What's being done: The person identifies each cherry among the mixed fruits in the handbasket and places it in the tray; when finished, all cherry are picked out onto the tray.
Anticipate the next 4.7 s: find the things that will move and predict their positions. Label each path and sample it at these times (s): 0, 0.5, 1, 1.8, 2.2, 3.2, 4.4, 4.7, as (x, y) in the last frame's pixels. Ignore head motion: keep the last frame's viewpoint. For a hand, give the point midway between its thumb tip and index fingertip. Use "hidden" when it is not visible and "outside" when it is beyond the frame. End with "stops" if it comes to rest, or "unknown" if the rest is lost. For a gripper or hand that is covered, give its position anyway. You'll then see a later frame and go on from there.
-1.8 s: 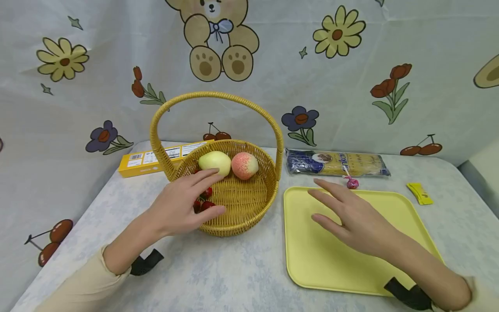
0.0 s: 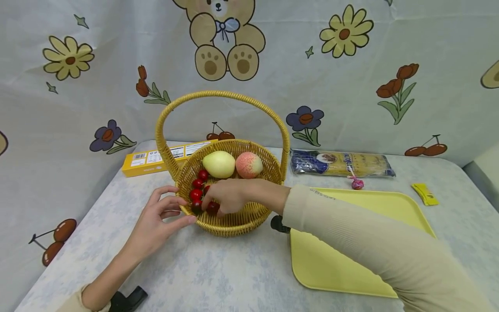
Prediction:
dark red cherry: (212, 208) (212, 208) (216, 201) (259, 193) (293, 196) (308, 213) (307, 217) (307, 217)
right hand: (213, 215) (214, 216) (215, 210) (253, 203) (290, 203) (307, 216) (298, 202) (278, 199)

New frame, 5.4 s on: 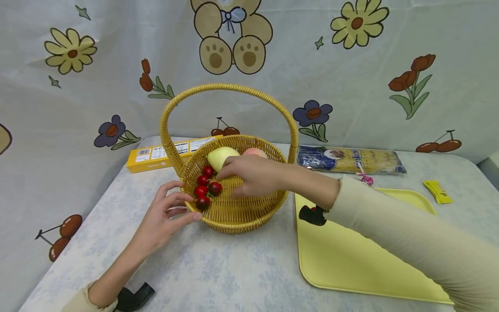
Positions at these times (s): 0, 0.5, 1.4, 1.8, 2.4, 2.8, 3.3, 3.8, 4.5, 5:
red-black cherry: (215, 188) (215, 188) (217, 192) (220, 189) (227, 205) (226, 207) (228, 208) (229, 200) (282, 198) (324, 204)
right hand: (226, 190) (215, 195) (219, 199) (222, 195) (227, 198) (230, 214) (234, 217) (227, 203) (278, 207) (323, 210)

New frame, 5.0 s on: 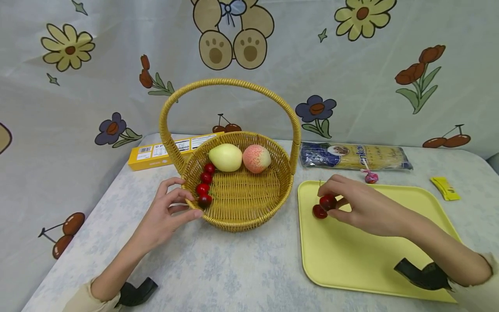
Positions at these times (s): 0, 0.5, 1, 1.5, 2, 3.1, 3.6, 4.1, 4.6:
red-black cherry: (327, 202) (338, 210) stops
red-black cherry: (204, 201) (204, 201) (204, 201) (204, 201) (204, 201) (204, 201) (205, 203) (207, 204) (220, 199)
right hand: (326, 209) (337, 213) (337, 214) (333, 203) (281, 198) (209, 202) (210, 207) (213, 212) (220, 208)

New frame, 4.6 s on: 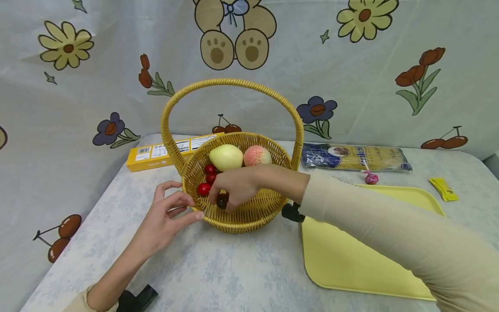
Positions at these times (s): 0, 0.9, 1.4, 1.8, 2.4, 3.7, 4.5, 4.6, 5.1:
red-black cherry: (222, 200) (261, 200) (307, 199) (348, 201) (356, 212) (355, 216) stops
right hand: (222, 209) (259, 207) (308, 206) (346, 205) (356, 212) (338, 201) (247, 185) (234, 184) (214, 184)

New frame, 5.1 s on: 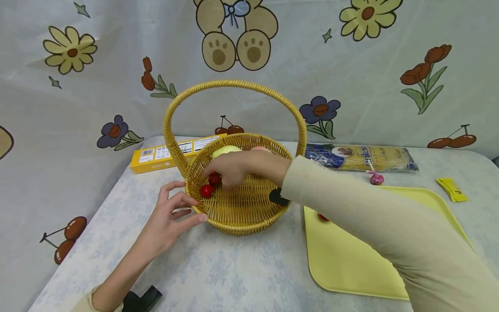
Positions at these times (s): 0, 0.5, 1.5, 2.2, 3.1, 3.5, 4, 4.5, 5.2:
dark red cherry: (215, 179) (214, 183) (246, 183) (305, 189) (380, 207) (379, 214) (378, 218) stops
right hand: (216, 186) (219, 193) (242, 191) (299, 198) (377, 213) (373, 218) (369, 216) (370, 213) (343, 199)

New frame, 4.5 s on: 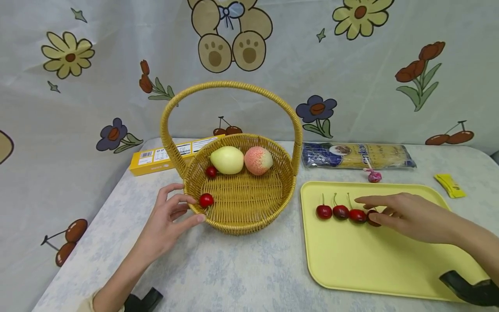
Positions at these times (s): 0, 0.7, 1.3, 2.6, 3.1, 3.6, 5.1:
bright red cherry: (207, 200) (207, 200) (207, 200) (204, 200) (205, 200) (211, 199) (293, 187)
right hand: (367, 211) (340, 197) (262, 189) (208, 206) (210, 203) (215, 201) (293, 196)

